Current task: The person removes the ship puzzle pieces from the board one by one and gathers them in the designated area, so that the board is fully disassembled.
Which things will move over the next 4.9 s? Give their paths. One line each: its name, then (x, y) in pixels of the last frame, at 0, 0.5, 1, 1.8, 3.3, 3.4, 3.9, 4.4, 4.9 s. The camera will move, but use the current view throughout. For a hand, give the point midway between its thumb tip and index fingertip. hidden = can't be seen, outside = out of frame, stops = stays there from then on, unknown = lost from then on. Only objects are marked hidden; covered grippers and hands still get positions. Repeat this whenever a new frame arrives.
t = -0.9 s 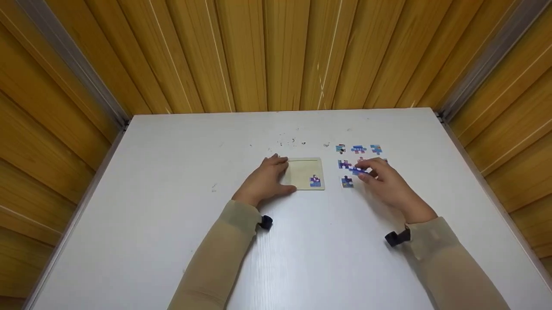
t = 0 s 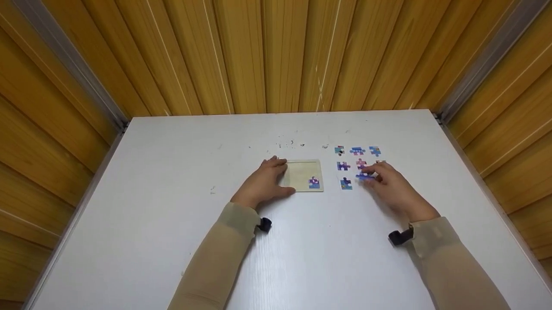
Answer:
right hand: (368, 180) (370, 185) (371, 186) (370, 181) (317, 183) stops

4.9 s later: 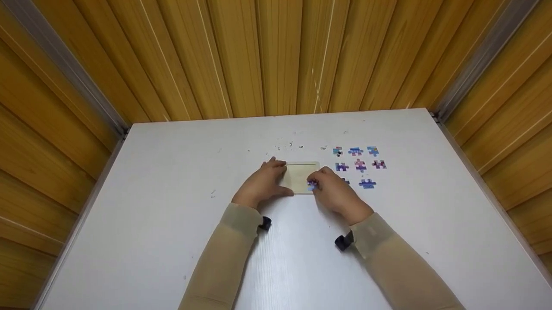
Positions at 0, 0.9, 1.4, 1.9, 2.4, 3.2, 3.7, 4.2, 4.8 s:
blue-pink corner puzzle piece: (312, 185) (321, 177) (340, 173) (364, 168) (377, 168) (388, 174) (389, 175) (387, 178) (386, 181)
right hand: (315, 187) (323, 180) (342, 176) (365, 171) (377, 170) (389, 175) (390, 177) (390, 182) (390, 186)

